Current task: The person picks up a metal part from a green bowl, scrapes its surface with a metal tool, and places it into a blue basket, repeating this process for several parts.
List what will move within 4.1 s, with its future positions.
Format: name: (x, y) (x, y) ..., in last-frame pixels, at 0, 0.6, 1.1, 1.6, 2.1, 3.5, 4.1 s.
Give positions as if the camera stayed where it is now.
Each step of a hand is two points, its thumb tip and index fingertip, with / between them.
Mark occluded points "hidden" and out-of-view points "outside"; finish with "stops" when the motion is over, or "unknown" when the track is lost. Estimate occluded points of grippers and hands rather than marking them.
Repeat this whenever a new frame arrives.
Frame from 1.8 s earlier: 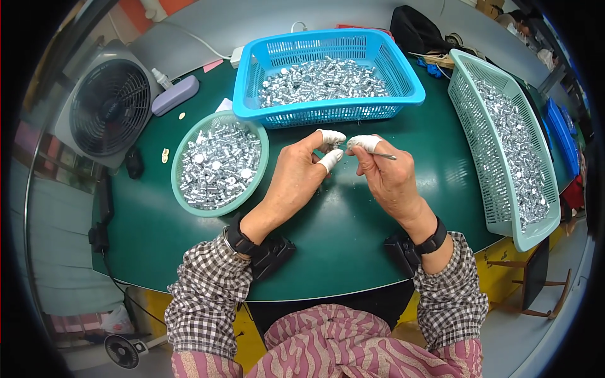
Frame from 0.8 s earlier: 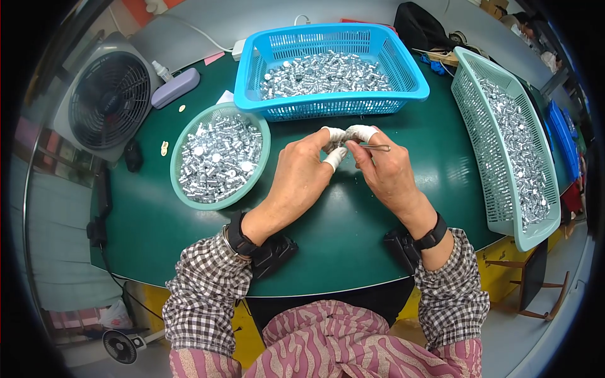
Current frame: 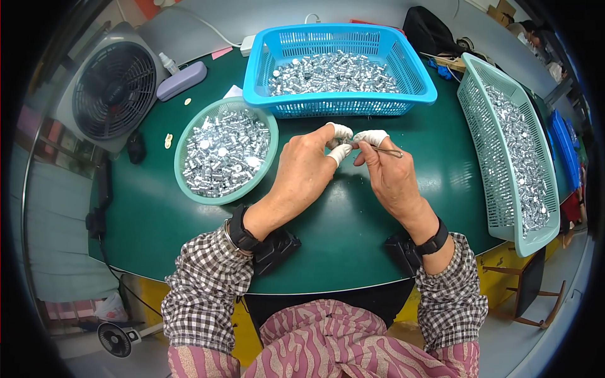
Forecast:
thin metal scraping tool: (376, 148) (375, 150) (396, 141) (382, 152) (378, 149) (412, 130) (407, 126)
small silver metal part: (345, 142) (341, 138) (346, 140) (339, 138) (346, 144) hidden (309, 158)
left hand: (344, 149)/(346, 138) (342, 147)/(344, 136) (343, 137)/(350, 136) (332, 131)/(346, 132) (341, 138)/(348, 145) (322, 159)/(318, 149) (315, 168)/(310, 153)
right hand: (358, 149)/(359, 143) (359, 147)/(359, 141) (387, 137)/(376, 133) (364, 148)/(358, 144) (361, 147)/(358, 145) (398, 124)/(392, 125) (394, 121)/(387, 123)

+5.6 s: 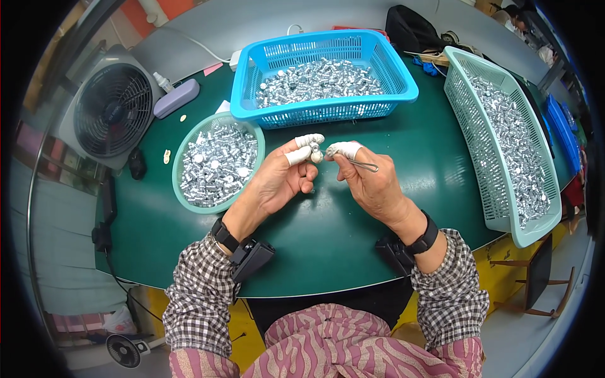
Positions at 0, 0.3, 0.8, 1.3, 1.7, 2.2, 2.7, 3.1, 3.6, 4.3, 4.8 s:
thin metal scraping tool: (351, 162) (346, 160) (357, 147) (357, 146) (345, 149) (358, 137) (404, 161) (414, 184) (417, 190) (401, 177) (373, 107)
small silver metal part: (314, 146) (316, 147) (318, 150) (320, 150) (316, 153) (319, 165) (291, 179) hidden hidden (311, 152) (314, 127)
left hand: (308, 148)/(321, 140) (310, 146)/(322, 141) (313, 149)/(324, 146) (315, 150)/(326, 149) (312, 152)/(322, 151) (312, 160)/(322, 163) (308, 187)/(306, 186) (317, 208)/(313, 198) (315, 205)/(311, 199) (302, 152)/(320, 148) (303, 126)/(322, 121)
right hand: (336, 158)/(335, 153) (334, 159)/(331, 153) (341, 150)/(336, 156) (343, 146)/(336, 155) (336, 152)/(331, 149) (346, 144)/(341, 153) (394, 158)/(380, 161) (409, 178)/(391, 177) (414, 185)/(395, 182) (393, 174)/(375, 164) (369, 100)/(350, 117)

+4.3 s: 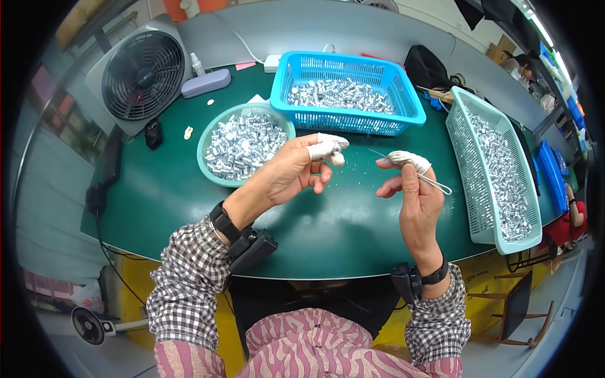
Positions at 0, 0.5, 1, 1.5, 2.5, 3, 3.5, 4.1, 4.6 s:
thin metal scraping tool: (410, 171) (397, 117) (404, 99) (379, 119) (368, 124) (362, 127) (363, 125) (352, 139) (356, 135)
small silver metal part: (337, 147) (343, 128) (335, 125) (330, 119) (331, 125) stops
left hand: (332, 145)/(344, 146) (336, 125)/(349, 125) (341, 133)/(339, 123) (335, 127)/(335, 117) (334, 132)/(337, 124) (334, 132)/(336, 125) (334, 133)/(334, 126) (332, 133)/(334, 123) (333, 135)/(336, 127)
right hand: (406, 167)/(391, 160) (396, 110)/(378, 122) (398, 94)/(380, 105) (366, 114)/(359, 119) unknown

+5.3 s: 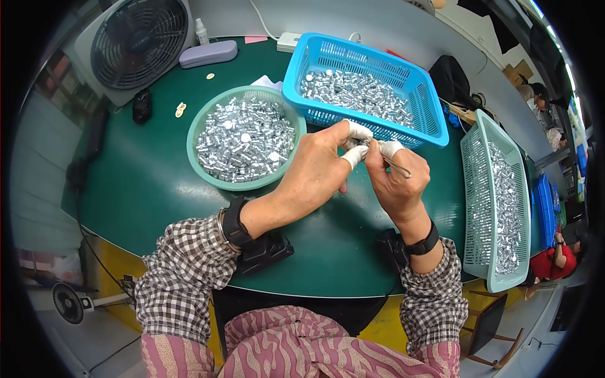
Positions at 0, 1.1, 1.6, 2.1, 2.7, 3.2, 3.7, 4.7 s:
thin metal scraping tool: (387, 160) (378, 155) (353, 161) (349, 155) (358, 144) (349, 143) (352, 136) (373, 141)
small silver metal part: (362, 143) (360, 140) (338, 138) (336, 133) (326, 124) (326, 121) (332, 117) (348, 125)
left hand: (362, 151)/(366, 141) (356, 152)/(363, 140) (341, 148)/(350, 138) (340, 143)/(349, 131) (325, 135)/(329, 126) (325, 129)/(330, 120) (331, 123)/(336, 111) (349, 136)/(352, 120)
right hand: (369, 143)/(381, 156) (364, 153)/(376, 155) (355, 157)/(368, 159) (353, 157)/(366, 160) (365, 158)/(372, 156) (360, 155)/(367, 162) (357, 148)/(365, 151) (365, 141)/(376, 150)

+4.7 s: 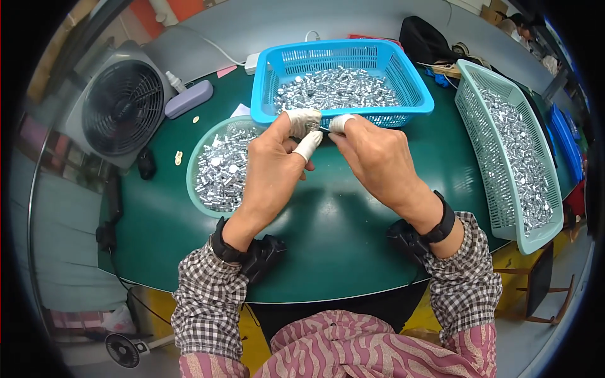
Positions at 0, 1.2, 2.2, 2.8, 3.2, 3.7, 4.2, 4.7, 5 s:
thin metal scraping tool: (340, 134) (339, 138) (361, 87) (383, 104) (389, 92) (348, 132) (338, 142) (355, 121) (381, 108)
small silver metal part: (313, 127) (316, 129) (309, 125) (317, 137) (311, 132) (311, 132) (311, 135) (322, 142) (313, 132)
left hand: (316, 138)/(316, 120) (319, 142)/(319, 125) (315, 134)/(317, 118) (307, 132)/(325, 131) (302, 131)/(317, 129) (302, 129)/(313, 130) (304, 129)/(316, 132) (316, 135)/(327, 143) (316, 134)/(326, 136)
right hand: (333, 137)/(347, 141) (334, 141)/(346, 143) (368, 107)/(358, 88) (383, 93)/(376, 71) (371, 98)/(362, 97) (337, 134)/(331, 128) (328, 145)/(323, 137) (340, 126)/(336, 132) (365, 108)/(356, 121)

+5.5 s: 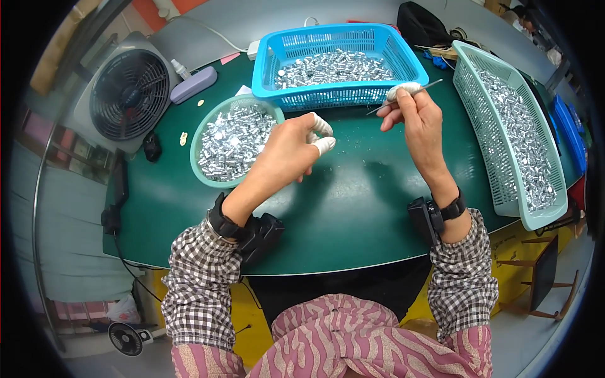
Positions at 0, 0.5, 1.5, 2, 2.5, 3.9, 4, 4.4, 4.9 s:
thin metal scraping tool: (405, 97) (415, 104) (405, 113) (408, 104) (403, 113) (388, 106) (377, 104) (364, 110) (380, 99)
round green bowl of metal parts: (236, 141) (236, 141) (233, 142) (229, 141) (222, 138) stops
left hand: (330, 143)/(326, 140) (329, 145)/(319, 138) (274, 137)/(278, 119) (275, 152)/(281, 140) (211, 133)/(214, 120) (317, 129)/(323, 118) (318, 133)/(323, 121) (306, 128)/(315, 118) (311, 134)/(317, 122)
right hand: (399, 89)/(386, 99) (406, 98)/(394, 105) (404, 107)/(388, 114) (405, 99)/(393, 105) (401, 109)/(389, 114) (387, 100)/(375, 108) (375, 100)/(362, 107) (358, 108)/(350, 114) (376, 96)/(367, 102)

